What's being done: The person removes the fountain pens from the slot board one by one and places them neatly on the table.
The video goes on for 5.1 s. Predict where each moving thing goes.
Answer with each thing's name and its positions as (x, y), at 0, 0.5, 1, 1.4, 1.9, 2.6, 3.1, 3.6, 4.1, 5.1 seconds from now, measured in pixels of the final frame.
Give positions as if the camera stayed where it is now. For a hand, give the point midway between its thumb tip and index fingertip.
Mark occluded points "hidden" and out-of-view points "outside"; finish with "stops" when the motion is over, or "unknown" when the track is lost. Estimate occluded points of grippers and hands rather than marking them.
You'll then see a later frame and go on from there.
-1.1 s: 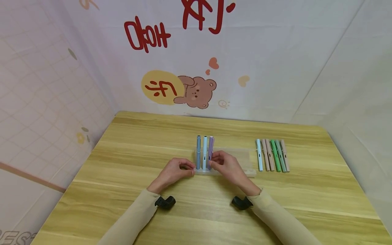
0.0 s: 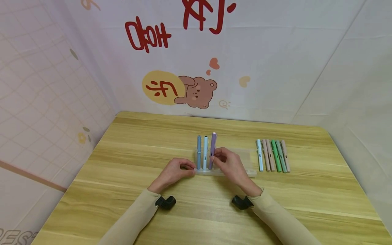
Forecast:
purple fountain pen: (213, 151) (216, 148) (224, 146) (233, 145) (245, 145) (270, 145) (280, 145) (287, 146) (291, 150) (297, 151)
right hand: (212, 158) (215, 155) (222, 153) (233, 152) (245, 151) (270, 151) (281, 151) (287, 153) (293, 155) (299, 155)

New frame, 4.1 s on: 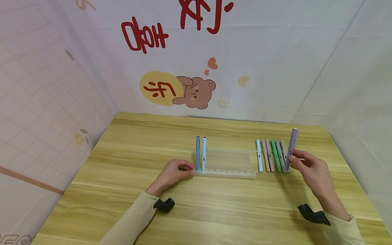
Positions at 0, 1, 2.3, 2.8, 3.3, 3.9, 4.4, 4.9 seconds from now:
purple fountain pen: (291, 150) (297, 152) (293, 157) (292, 158) stops

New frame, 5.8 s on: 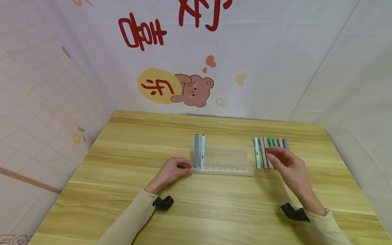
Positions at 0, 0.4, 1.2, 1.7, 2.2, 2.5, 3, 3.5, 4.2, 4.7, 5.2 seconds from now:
light blue fountain pen: (203, 151) (203, 151) (203, 151) (203, 151) (203, 151) (202, 151) (202, 151) (205, 148) (214, 144) (223, 143) (235, 143)
right hand: (270, 154) (251, 157) (220, 164) (210, 163) (204, 159) (202, 158) (202, 158) (204, 153) (213, 151) (223, 149) (235, 149)

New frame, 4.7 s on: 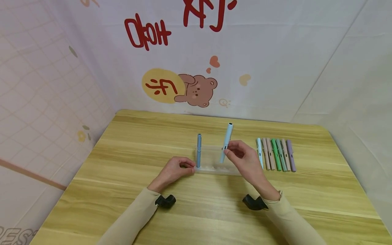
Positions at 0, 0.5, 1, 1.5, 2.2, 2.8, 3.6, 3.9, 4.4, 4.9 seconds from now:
light blue fountain pen: (226, 143) (237, 143) (250, 145) (263, 145) (283, 143) (295, 144) (304, 147) (304, 148) (305, 150) (301, 152)
right hand: (226, 149) (238, 150) (249, 151) (262, 150) (282, 150) (293, 151) (305, 152) (305, 153) stops

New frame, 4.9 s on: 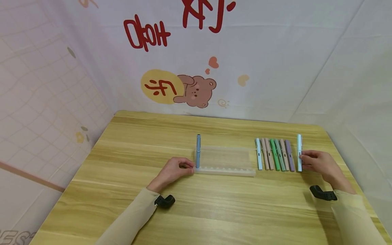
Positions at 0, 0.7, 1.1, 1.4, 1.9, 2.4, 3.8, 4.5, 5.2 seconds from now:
right hand: (304, 156) (302, 159) (302, 159) (301, 158) (302, 159) (305, 157) (258, 150) (220, 160) (202, 159)

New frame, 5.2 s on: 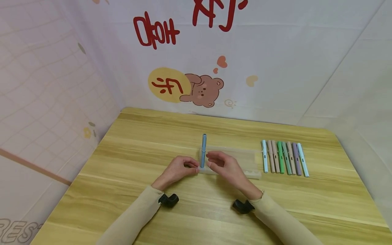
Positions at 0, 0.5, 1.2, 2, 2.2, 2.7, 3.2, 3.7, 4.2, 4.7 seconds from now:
steel blue fountain pen: (203, 150) (204, 151) (204, 150) (210, 146) (214, 146) (228, 145) (243, 143) (257, 144) (271, 145) (285, 145)
right hand: (208, 160) (203, 158) (203, 158) (208, 153) (212, 154) (225, 153) (241, 152) (255, 151) (269, 151) (284, 153)

